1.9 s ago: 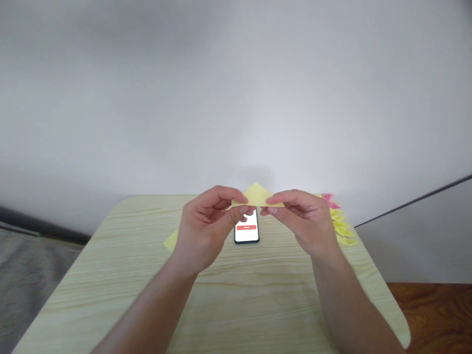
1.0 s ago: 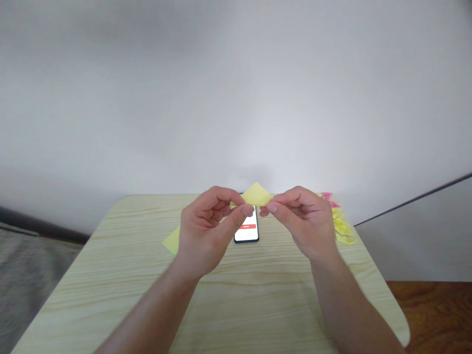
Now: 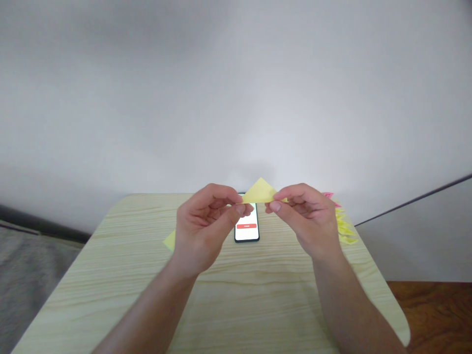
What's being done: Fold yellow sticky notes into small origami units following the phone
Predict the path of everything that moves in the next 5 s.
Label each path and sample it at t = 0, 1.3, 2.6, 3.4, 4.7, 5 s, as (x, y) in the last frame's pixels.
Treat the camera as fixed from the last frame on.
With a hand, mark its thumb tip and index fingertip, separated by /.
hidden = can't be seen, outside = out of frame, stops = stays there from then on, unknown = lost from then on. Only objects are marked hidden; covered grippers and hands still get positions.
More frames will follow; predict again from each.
folded yellow sticky note: (260, 192) (264, 197) (263, 201) (260, 201) (269, 202) (269, 202)
left hand: (248, 208)/(241, 203) (252, 212)/(238, 205) (253, 214)/(245, 208) (248, 211)/(244, 196) (250, 211)/(249, 214) (249, 211)/(248, 214)
right hand: (272, 206)/(276, 198) (271, 208)/(276, 205) (271, 211)/(273, 192) (270, 208)/(269, 217) (263, 209)/(263, 218) (263, 210)/(262, 217)

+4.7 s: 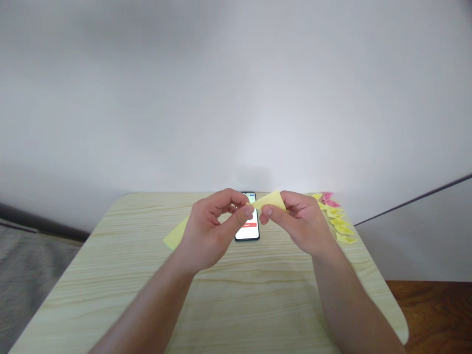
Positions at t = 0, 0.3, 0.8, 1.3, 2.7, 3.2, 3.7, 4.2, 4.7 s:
folded yellow sticky note: (271, 201) (272, 201) (262, 201) (253, 221) (259, 199) (260, 201) (261, 202) (261, 204) (259, 210)
left hand: (253, 210)/(252, 212) (252, 210)/(251, 213) (251, 209)/(249, 211) (247, 228)/(235, 237) (246, 202)/(244, 218) (251, 207)/(248, 222) (252, 208)/(250, 226) (258, 217)/(253, 235) (253, 200)/(255, 193)
right hand: (265, 208)/(265, 217) (265, 209)/(265, 216) (267, 212)/(269, 220) (262, 233)/(266, 245) (260, 213)/(262, 188) (262, 211)/(262, 194) (265, 211)/(263, 196) (268, 208)/(264, 198) (267, 211)/(262, 203)

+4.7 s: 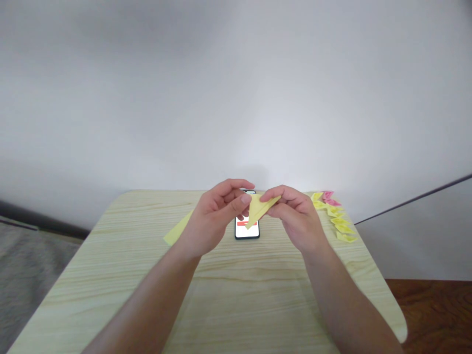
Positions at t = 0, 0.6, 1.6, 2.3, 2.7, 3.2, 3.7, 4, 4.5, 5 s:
folded yellow sticky note: (259, 207) (260, 208) (259, 207) (261, 207) (263, 207) (264, 207) (266, 202) (260, 200) (256, 198) (255, 197)
left hand: (253, 197)/(255, 190) (252, 198)/(256, 195) (250, 200)/(252, 193) (252, 202)/(251, 196) (253, 203)/(251, 198) (257, 211)/(254, 200) (258, 208)/(253, 197) (250, 198)/(249, 190) stops
right hand: (266, 208)/(262, 201) (266, 208)/(266, 197) (265, 204)/(261, 194) (266, 205)/(265, 200) (267, 205)/(267, 200) (269, 206)/(271, 203) (267, 201)/(266, 200) (270, 209)/(257, 205) (255, 229)/(245, 211) (261, 207)/(259, 201)

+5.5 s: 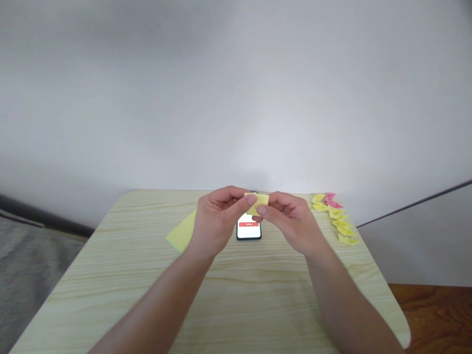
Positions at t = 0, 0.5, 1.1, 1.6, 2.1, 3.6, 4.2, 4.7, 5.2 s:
folded yellow sticky note: (257, 204) (255, 207) (261, 198) (263, 199) (261, 199) (263, 201) (265, 202) (258, 204) (259, 215)
left hand: (257, 199)/(253, 198) (253, 198)/(252, 199) (258, 204)/(256, 189) (258, 210)/(261, 206) (260, 211)/(260, 208) (258, 205)/(256, 201) (260, 212)/(255, 204) (256, 204)/(254, 198) (261, 213)/(261, 211)
right hand: (260, 209)/(256, 208) (259, 211)/(257, 212) (265, 204)/(263, 204) (267, 204)/(266, 194) (266, 207)/(266, 202) (270, 202)/(273, 201) (272, 200)/(273, 199) (266, 209)/(265, 206) (268, 211)/(267, 210)

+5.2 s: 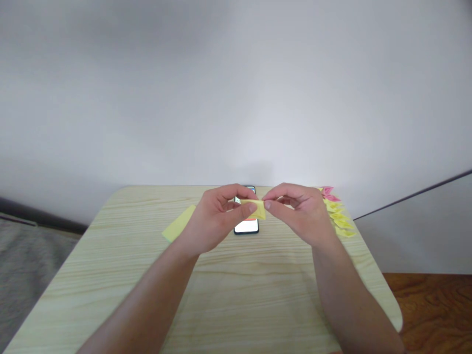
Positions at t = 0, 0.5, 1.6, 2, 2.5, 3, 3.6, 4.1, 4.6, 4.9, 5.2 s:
folded yellow sticky note: (256, 208) (259, 205) (258, 210) (258, 210) (254, 209) (253, 212) (256, 195) (269, 221) (261, 263) (261, 257) (256, 251)
left hand: (259, 206)/(258, 205) (264, 204)/(261, 206) (264, 208)/(260, 213) (264, 210)/(260, 213) (256, 199)/(254, 210) (255, 199)/(253, 210) (258, 201)/(253, 210) (265, 217)/(258, 229) (262, 267)/(256, 265) (266, 274)/(258, 273) (251, 262)/(248, 247)
right hand: (266, 204)/(264, 203) (269, 199)/(268, 199) (268, 202)/(268, 208) (265, 204)/(266, 210) (263, 203)/(265, 212) (259, 208)/(259, 221) (265, 196)/(265, 202) (273, 226)/(270, 232) (273, 275)/(267, 267) (275, 270)/(266, 267) (266, 258)/(259, 256)

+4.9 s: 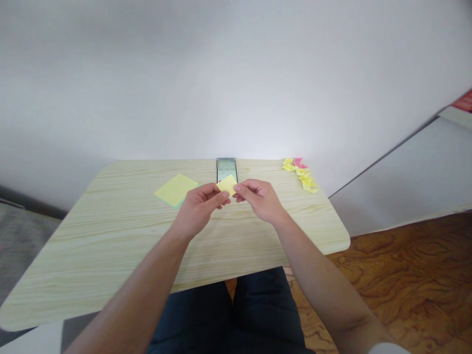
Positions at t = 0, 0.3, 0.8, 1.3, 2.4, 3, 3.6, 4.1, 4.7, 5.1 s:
folded yellow sticky note: (227, 185) (226, 187) (221, 189) (228, 196) (228, 196) (230, 195) (224, 198) (226, 198) (225, 215) (227, 215)
left hand: (230, 194)/(227, 201) (221, 191)/(221, 188) (220, 194)/(219, 185) (227, 199)/(225, 190) (226, 197)/(225, 190) (224, 197)/(224, 193) (222, 195)/(222, 195) (223, 199)/(224, 199) (219, 217)/(226, 211) (222, 220)/(226, 221)
right hand: (236, 188)/(233, 195) (232, 188)/(230, 194) (225, 191)/(227, 197) (244, 195)/(246, 199) (311, 194)/(310, 190) (241, 202)/(236, 192) (227, 196)/(228, 195) (229, 198)/(228, 197) (232, 222)/(228, 224) (232, 222)/(227, 224)

